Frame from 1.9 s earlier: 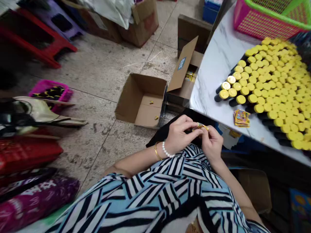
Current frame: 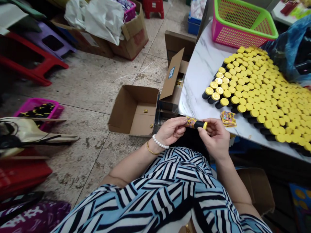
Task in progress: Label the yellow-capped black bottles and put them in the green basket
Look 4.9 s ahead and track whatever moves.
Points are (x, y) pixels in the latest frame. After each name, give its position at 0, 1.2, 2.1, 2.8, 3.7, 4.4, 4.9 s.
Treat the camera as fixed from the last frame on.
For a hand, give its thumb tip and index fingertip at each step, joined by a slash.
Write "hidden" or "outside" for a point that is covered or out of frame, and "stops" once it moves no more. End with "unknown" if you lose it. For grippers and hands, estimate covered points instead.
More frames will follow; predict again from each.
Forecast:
yellow-capped black bottle: (200, 124) (194, 127) (193, 125) (189, 131) (191, 133) (182, 134) (166, 128)
yellow printed label sleeve: (191, 122) (188, 125) (187, 124) (186, 131) (189, 132) (182, 134) (167, 129)
left hand: (190, 120)/(189, 122) (200, 132)/(201, 123) (201, 125)/(200, 117) (201, 138)/(208, 130) (195, 124)/(195, 133) (178, 125)/(180, 136) unknown
right hand: (199, 129)/(203, 121) (201, 136)/(203, 127) (206, 133)/(209, 126) (202, 133)/(202, 128) (199, 136)/(198, 130) (182, 142)/(178, 131) unknown

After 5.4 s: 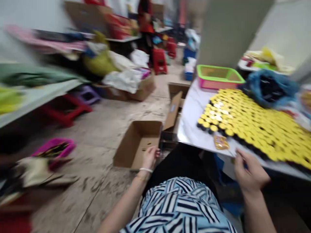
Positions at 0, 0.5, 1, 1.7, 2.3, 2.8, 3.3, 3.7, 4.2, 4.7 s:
yellow-capped black bottle: (161, 154) (148, 149) stops
yellow-capped black bottle: (213, 129) (213, 129) (213, 129) (213, 129) (213, 129) (213, 129) (213, 129) (218, 132) (214, 138) (205, 144)
yellow printed label sleeve: (161, 154) (148, 149) stops
yellow printed label sleeve: hidden (225, 146) (205, 154) (203, 143) (199, 151) (195, 148) (190, 146) (190, 148) (192, 140) (197, 142)
left hand: (161, 144)/(163, 146) (191, 144)/(192, 145) (201, 157)/(200, 156) (203, 144)/(202, 152) (198, 148)/(196, 149) (195, 150)/(192, 144) (192, 152)/(190, 149) (190, 149)/(191, 149) (190, 141)/(191, 141) (196, 140)/(197, 142)
right hand: (234, 153)/(234, 145) (232, 153)/(227, 145) unknown

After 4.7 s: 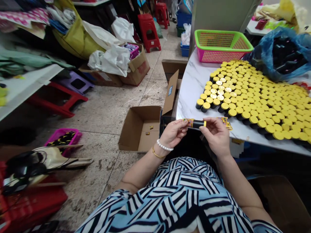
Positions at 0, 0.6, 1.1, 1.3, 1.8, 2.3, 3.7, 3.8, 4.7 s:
yellow-capped black bottle: (199, 124) (199, 127) (196, 129) (199, 130) (195, 131) (204, 137) (206, 134) (206, 138) (204, 140)
yellow printed label sleeve: (190, 122) (191, 127) (193, 128) (196, 129) (192, 128) (202, 136) (205, 132) (205, 136) (203, 137)
left hand: (189, 121)/(191, 122) (187, 125)/(191, 126) (196, 134)/(195, 124) (198, 133)/(199, 126) (196, 130)/(197, 125) (199, 133)/(200, 125) (208, 138)/(205, 127) (203, 138)/(205, 124) (204, 135)/(207, 138)
right hand: (201, 127)/(204, 120) (200, 129)/(204, 123) (199, 135)/(202, 126) (202, 137)/(205, 125) (200, 138)/(200, 130) (206, 144)/(210, 134) (206, 143)/(211, 131) (207, 142)/(209, 132) (208, 143)/(208, 139)

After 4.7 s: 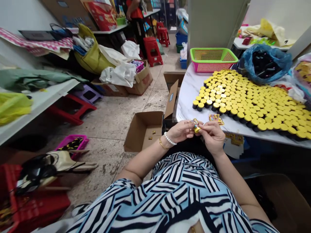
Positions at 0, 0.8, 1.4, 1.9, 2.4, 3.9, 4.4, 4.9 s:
yellow-capped black bottle: (196, 127) (192, 128) (189, 129) (180, 136) hidden hidden hidden hidden
yellow printed label sleeve: (196, 126) (192, 126) (189, 128) (179, 135) hidden hidden hidden hidden
left hand: (195, 122)/(199, 127) (193, 124)/(194, 130) (191, 124)/(191, 132) (177, 128)/(177, 134) (158, 124)/(157, 124) (181, 125)/(182, 127) (181, 127)/(182, 129) (181, 129)/(183, 129)
right hand: (200, 130)/(199, 127) (196, 132)/(196, 127) (194, 133)/(193, 128) (185, 136)/(182, 128) (197, 111)/(200, 104) (187, 127)/(188, 131) (188, 127)/(188, 132) (187, 128)/(186, 132)

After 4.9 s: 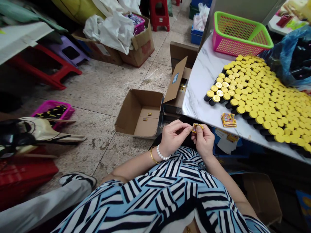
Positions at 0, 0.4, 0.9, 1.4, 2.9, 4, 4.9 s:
yellow-capped black bottle: (215, 100) (215, 100) (215, 100) (215, 99) (216, 117) (218, 119) (207, 116)
yellow printed label sleeve: (197, 127) (193, 128) (189, 125) (182, 117) (206, 113) (215, 117) (207, 115)
left hand: (191, 128)/(192, 127) (191, 129)/(192, 127) (184, 128)/(186, 125) (180, 116)/(178, 119) (206, 111)/(205, 113) (222, 123)/(219, 118) (210, 121)/(209, 113)
right hand: (197, 126)/(193, 129) (195, 128)/(192, 134) (187, 128)/(184, 131) (212, 101)/(216, 98) (215, 119)/(221, 114) (220, 125)/(225, 114) (209, 122)/(210, 116)

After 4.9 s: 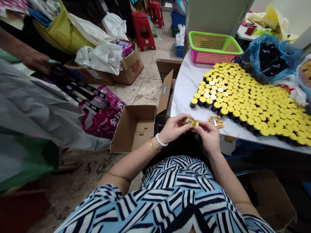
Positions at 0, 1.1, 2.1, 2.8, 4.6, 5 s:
yellow-capped black bottle: (192, 123) (189, 128) (186, 131) (163, 134) hidden (128, 141)
yellow printed label sleeve: (191, 122) (188, 126) (187, 129) (163, 133) hidden (128, 141)
left hand: (194, 127)/(194, 120) (190, 123)/(190, 132) (187, 125)/(189, 132) (164, 134)/(166, 134) unknown
right hand: (195, 128)/(196, 122) (194, 132)/(194, 125) (191, 134)/(192, 128) (189, 137)/(188, 127) (217, 119)/(217, 120) (217, 122)/(217, 120)

